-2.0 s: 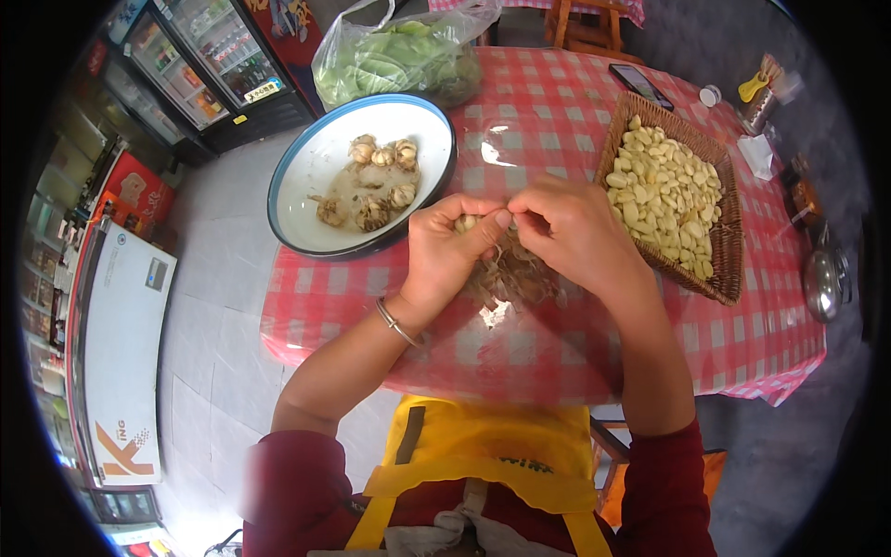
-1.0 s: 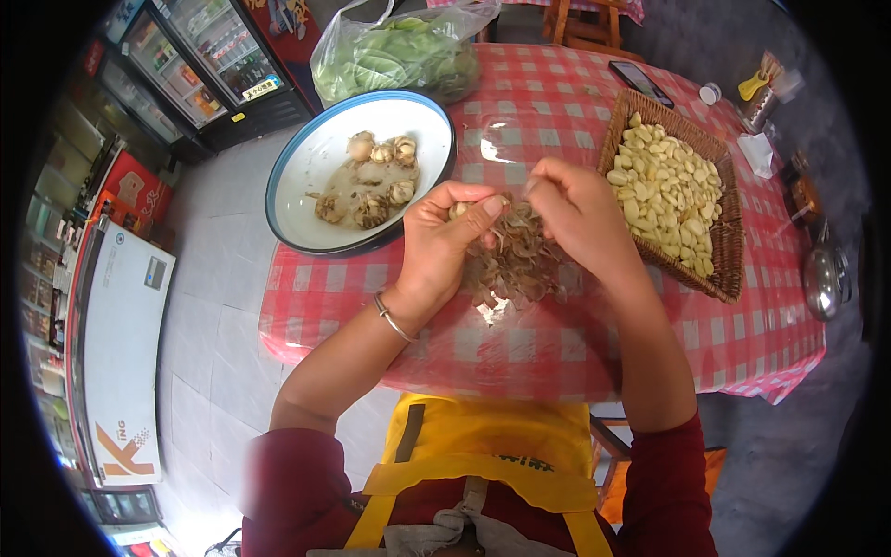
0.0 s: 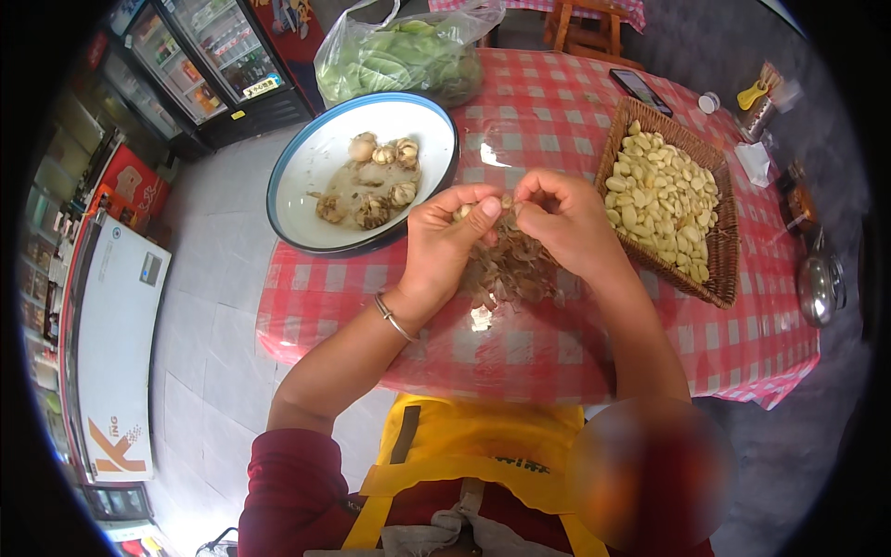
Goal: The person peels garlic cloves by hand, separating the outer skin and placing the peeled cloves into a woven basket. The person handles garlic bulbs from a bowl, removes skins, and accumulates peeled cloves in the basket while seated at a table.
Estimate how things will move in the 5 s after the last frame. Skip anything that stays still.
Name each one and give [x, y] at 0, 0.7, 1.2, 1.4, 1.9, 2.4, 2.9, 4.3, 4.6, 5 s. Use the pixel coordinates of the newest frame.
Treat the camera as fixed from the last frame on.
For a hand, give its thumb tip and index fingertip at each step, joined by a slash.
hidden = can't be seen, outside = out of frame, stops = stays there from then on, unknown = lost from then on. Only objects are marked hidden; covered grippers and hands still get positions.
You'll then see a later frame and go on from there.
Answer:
partial garlic bulb: [464, 213] [457, 215] [460, 216] [462, 216] [465, 217] [467, 218] [479, 226] hidden hidden hidden
left hand: [496, 206]/[496, 195] [483, 195]/[495, 199] [480, 195]/[489, 212] [484, 193]/[491, 213] [497, 209]/[499, 203] [502, 210]/[503, 199] [508, 219]/[511, 206] [504, 183]/[508, 198] [504, 193]/[500, 202] [510, 193]/[507, 202]
right hand: [516, 212]/[523, 209] [532, 215]/[543, 213] [496, 222]/[512, 216] [501, 215]/[508, 207] [511, 210]/[517, 206] [507, 205]/[510, 209] [514, 202]/[514, 215] unknown

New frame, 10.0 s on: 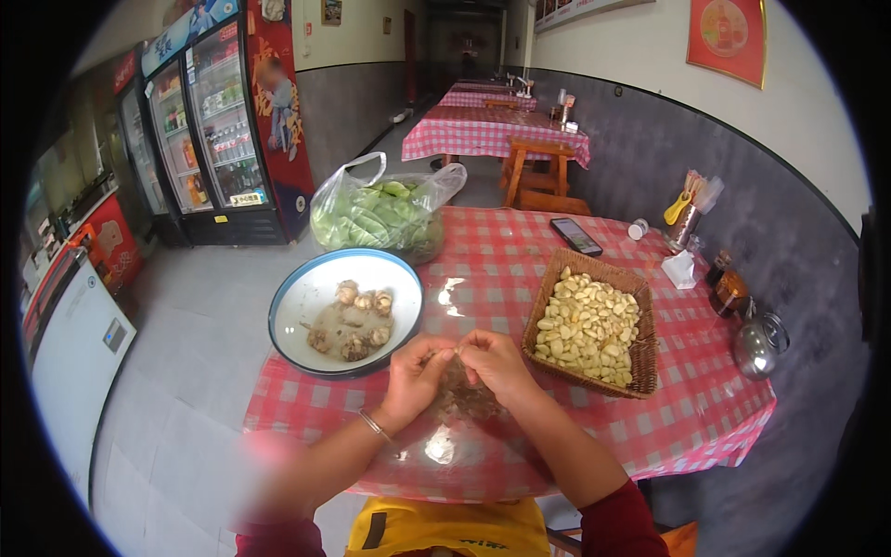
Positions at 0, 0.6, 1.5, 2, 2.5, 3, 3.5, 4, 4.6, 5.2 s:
right hand: [458, 349]/[457, 353] [453, 347]/[457, 353] [453, 351]/[455, 347] [454, 355]/[463, 352] [455, 353]/[464, 353] [467, 346]/[469, 348] [468, 349]/[467, 342] [459, 349]/[466, 351] [478, 337]/[475, 345] [471, 352]/[472, 345]

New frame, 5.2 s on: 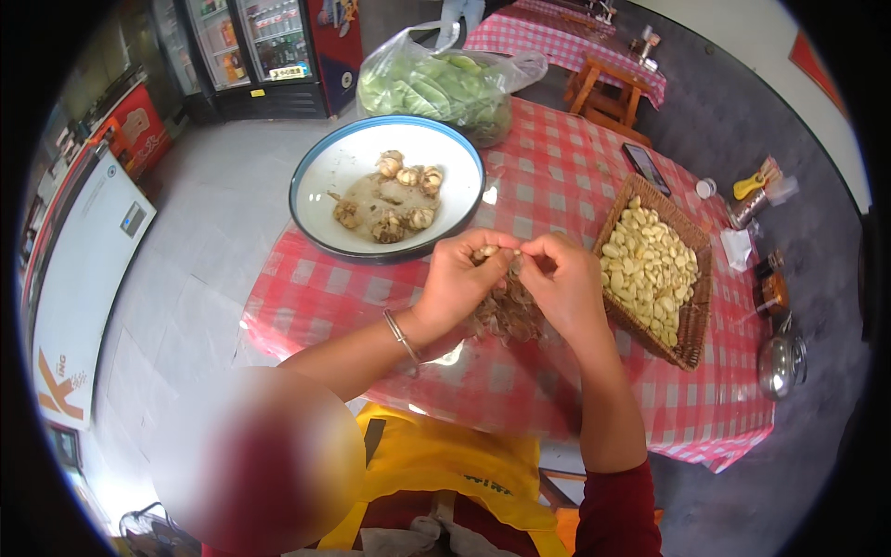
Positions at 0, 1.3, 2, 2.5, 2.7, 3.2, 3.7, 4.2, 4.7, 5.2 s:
garlic clove: [517, 252] [539, 246] [522, 256] hidden hidden hidden hidden hidden hidden hidden
garlic clove: hidden hidden hidden hidden hidden [507, 244] [533, 239] [558, 231] [522, 244] [521, 243]
partial garlic bulb: [484, 253] [508, 246] [495, 251] [502, 261] [510, 264] [495, 263] [483, 241] [486, 243] hidden hidden
left hand: [510, 253]/[516, 247] [538, 238]/[534, 247] [520, 246]/[516, 259] [488, 204]/[524, 248] [503, 216]/[526, 249] [498, 216]/[515, 236] [509, 226]/[512, 233] [515, 233]/[515, 230] [528, 252]/[528, 249] [520, 249]/[517, 256]
right hand: [527, 260]/[530, 251] [546, 264]/[549, 258] [535, 257]/[536, 256] [606, 238]/[615, 224] [520, 271]/[523, 253] [511, 256]/[515, 252] [538, 236]/[527, 227] [555, 241]/[561, 226] [537, 253]/[538, 224] [522, 264]/[530, 259]

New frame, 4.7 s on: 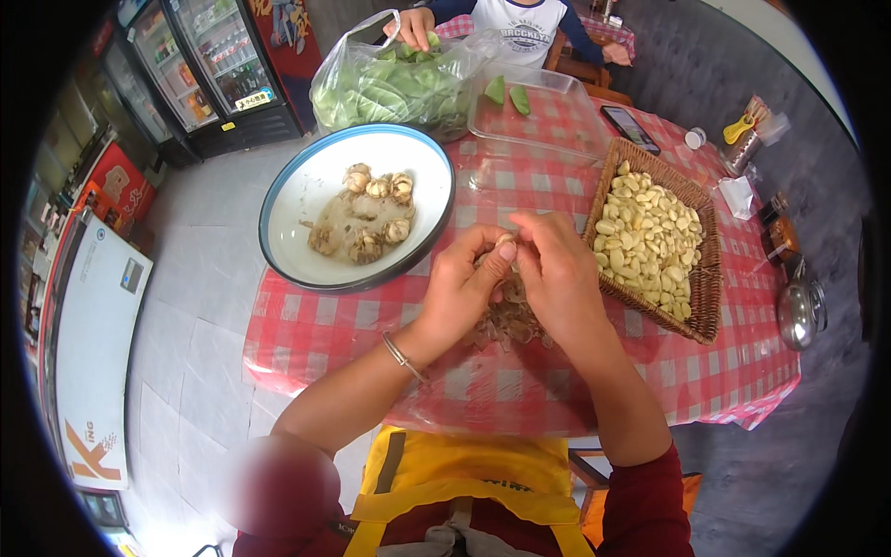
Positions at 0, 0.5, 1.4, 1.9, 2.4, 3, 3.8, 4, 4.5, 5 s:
garlic clove: [505, 242] [504, 241] [502, 238] [504, 243] [505, 241] [492, 238] [501, 239] [497, 246] [504, 233] [482, 228]
left hand: [514, 249]/[514, 245] [505, 247]/[505, 253] [495, 234]/[497, 241] [498, 242]/[496, 245] [499, 237]/[505, 234] [482, 224]/[497, 231] [489, 230]/[498, 230] [487, 230]/[498, 241] [497, 233]/[504, 235] [467, 216]/[491, 234]
right hand: [523, 248]/[519, 218] [511, 261]/[518, 254] [509, 245]/[506, 256] [510, 248]/[511, 256] [510, 246]/[520, 257] [518, 250]/[519, 262] [511, 249]/[516, 252] [502, 254]/[508, 262] [511, 248]/[512, 255] [536, 242]/[537, 257]

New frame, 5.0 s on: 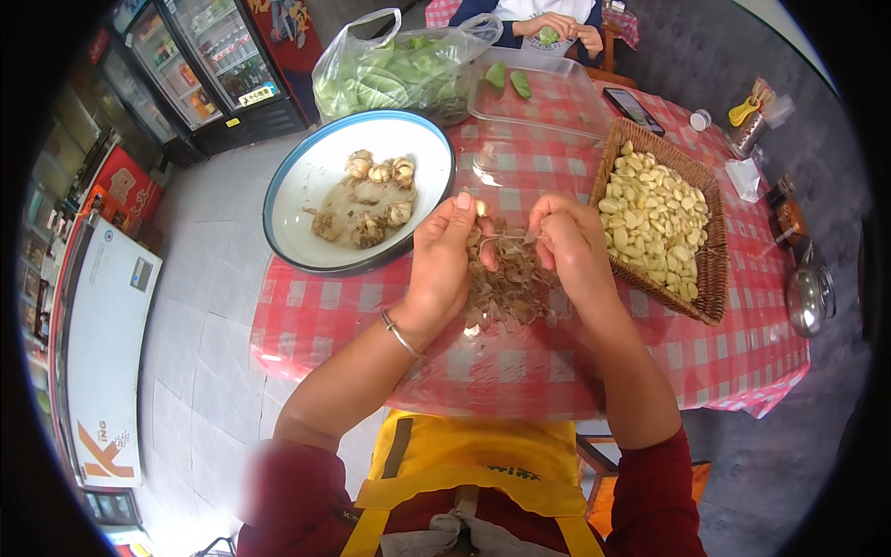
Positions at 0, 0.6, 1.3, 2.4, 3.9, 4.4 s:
garlic clove: [480, 207] [498, 217] [489, 216] [496, 205] hidden hidden
left hand: [465, 196]/[490, 213] [494, 213]/[498, 224] [473, 201]/[492, 213] [490, 211]/[499, 213] [484, 212]/[507, 213] [499, 216]/[507, 237]
right hand: [535, 220]/[537, 236] [505, 231]/[509, 235] [535, 219]/[532, 210] [528, 237]/[540, 232] [494, 260]/[496, 236] [509, 233]/[513, 217]

